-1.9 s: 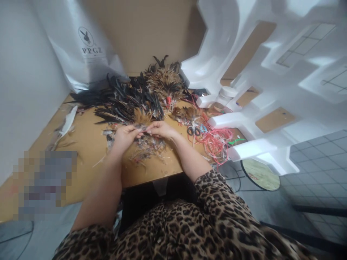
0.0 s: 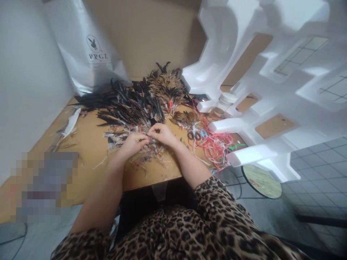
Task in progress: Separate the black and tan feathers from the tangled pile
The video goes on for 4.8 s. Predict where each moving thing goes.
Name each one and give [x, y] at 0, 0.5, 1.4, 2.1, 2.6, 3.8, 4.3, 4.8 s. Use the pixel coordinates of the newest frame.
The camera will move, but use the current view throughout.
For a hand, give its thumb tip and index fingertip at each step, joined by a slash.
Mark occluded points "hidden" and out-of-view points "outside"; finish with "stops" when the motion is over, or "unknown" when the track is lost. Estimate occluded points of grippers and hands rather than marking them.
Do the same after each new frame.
bunch of short tan feathers: [152, 141] [146, 124] [170, 122] [180, 119] stops
left hand: [149, 141]/[150, 143] [143, 132]/[144, 132] [123, 124]/[122, 121] [121, 123]/[121, 121] [132, 134]/[131, 128] [130, 129]/[130, 128] [134, 129]/[136, 128] [132, 129]/[132, 129]
right hand: [149, 134]/[149, 135] [143, 133]/[145, 134] [170, 128]/[169, 129] [149, 126]/[149, 127] [141, 125]/[141, 127] [137, 127]/[136, 128] [141, 124]/[138, 124] [136, 129]/[133, 128]

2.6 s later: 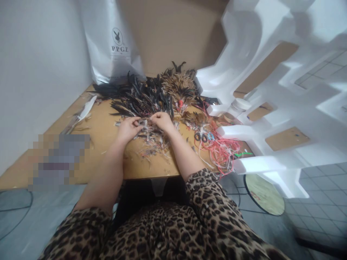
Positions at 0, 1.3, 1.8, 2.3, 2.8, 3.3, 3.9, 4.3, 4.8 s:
bunch of long brown and black feathers: hidden [142, 118] [145, 117] [141, 113] [148, 116] [142, 112] [138, 111] [136, 111] [133, 109]
left hand: [141, 127]/[141, 120] [140, 121]/[140, 121] [145, 121]/[147, 121] [143, 121]/[143, 121] [149, 126]/[149, 125] [143, 122]/[143, 122] [139, 119]/[138, 119] [138, 118]/[137, 119] [137, 117]/[136, 117]
right hand: [151, 119]/[151, 121] [147, 120]/[146, 121] [152, 117]/[149, 118] [147, 122]/[144, 120] [148, 119]/[150, 120] [156, 113]/[157, 116] [151, 120]/[146, 118] [152, 117]/[151, 119] [150, 118]/[152, 119]

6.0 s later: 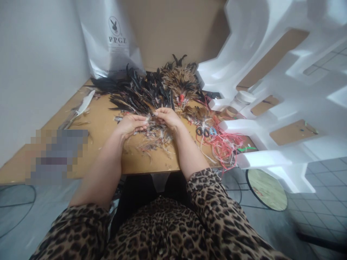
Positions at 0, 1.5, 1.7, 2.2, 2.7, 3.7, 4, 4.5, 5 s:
bunch of long brown and black feathers: [149, 113] [143, 107] [143, 106] [135, 103] [144, 109] [147, 110] [141, 107] [144, 109] [145, 110]
left hand: [148, 123]/[147, 120] [144, 116]/[142, 115] [143, 115]/[141, 114] [138, 111]/[135, 111] [144, 117]/[142, 116] [145, 119]/[143, 118] [142, 115]/[139, 114] [145, 118]/[146, 117] [146, 120]/[146, 118]
right hand: [153, 113]/[155, 115] [150, 110]/[150, 109] [146, 111]/[149, 114] [148, 116]/[151, 115] [151, 120]/[152, 119] [151, 116]/[152, 116] [148, 114]/[149, 114] [146, 114]/[149, 116] [146, 116]/[147, 116]

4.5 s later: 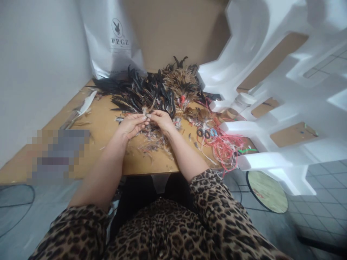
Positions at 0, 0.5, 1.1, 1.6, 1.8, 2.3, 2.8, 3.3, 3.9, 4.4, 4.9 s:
bunch of long brown and black feathers: [145, 110] [146, 111] [128, 102] [127, 102] [129, 104] [139, 109] [138, 108] [136, 107] [138, 107] [122, 100] [122, 101]
left hand: [147, 119]/[147, 118] [147, 121]/[148, 119] [133, 110]/[131, 110] [134, 112]/[132, 111] [135, 112]/[133, 111] [142, 118]/[139, 117] [141, 117]/[140, 115] [141, 116]/[140, 115] [144, 117]/[143, 116] [129, 107]/[126, 109] [129, 108]/[127, 109]
right hand: [148, 115]/[150, 117] [147, 117]/[149, 117] [155, 119]/[153, 119] [148, 117]/[150, 118] [149, 112]/[149, 115] [156, 107]/[156, 109] [152, 109]/[153, 110] [154, 106]/[154, 106] [143, 112]/[143, 114] [145, 122]/[144, 119] [140, 127]/[145, 128]

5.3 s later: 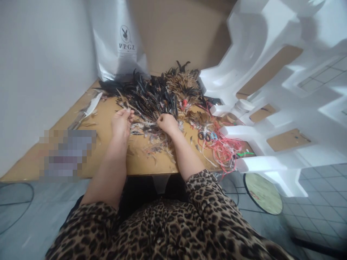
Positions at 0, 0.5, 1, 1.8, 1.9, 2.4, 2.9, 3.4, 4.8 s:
bunch of long brown and black feathers: [124, 103] [114, 100] [115, 101] [140, 106] [143, 108] [143, 111] [142, 113] [147, 112] [141, 110]
left hand: [131, 109]/[129, 111] [120, 105]/[120, 108] [121, 107]/[121, 108] [145, 115]/[141, 115] [147, 117]/[144, 116] [146, 120]/[145, 119] [146, 119]/[144, 118] [150, 121]/[150, 120] [146, 117]/[144, 117]
right hand: [159, 121]/[158, 122] [141, 122]/[139, 123] [143, 117]/[143, 119] [160, 123]/[158, 123] [160, 123]/[158, 123] [163, 117]/[160, 115] [149, 120]/[151, 119] [153, 115]/[157, 119] [155, 132]/[155, 134]

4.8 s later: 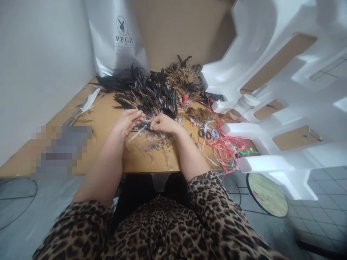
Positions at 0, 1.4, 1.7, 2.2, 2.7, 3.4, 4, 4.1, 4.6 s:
bunch of long brown and black feathers: [137, 105] [151, 118] [147, 112] [145, 107] [145, 107] [139, 107] [149, 112] [149, 111] [150, 114]
left hand: [142, 112]/[141, 113] [151, 125]/[150, 125] [147, 119]/[146, 119] [147, 116]/[147, 116] [147, 117]/[146, 118] [139, 110]/[138, 111] [148, 119]/[147, 119] [148, 119]/[147, 119] [151, 123]/[148, 123]
right hand: [152, 129]/[152, 130] [157, 127]/[155, 128] [156, 116]/[157, 116] [147, 112]/[151, 117] [149, 113]/[151, 115] [145, 117]/[147, 118] [149, 118]/[150, 120] stops

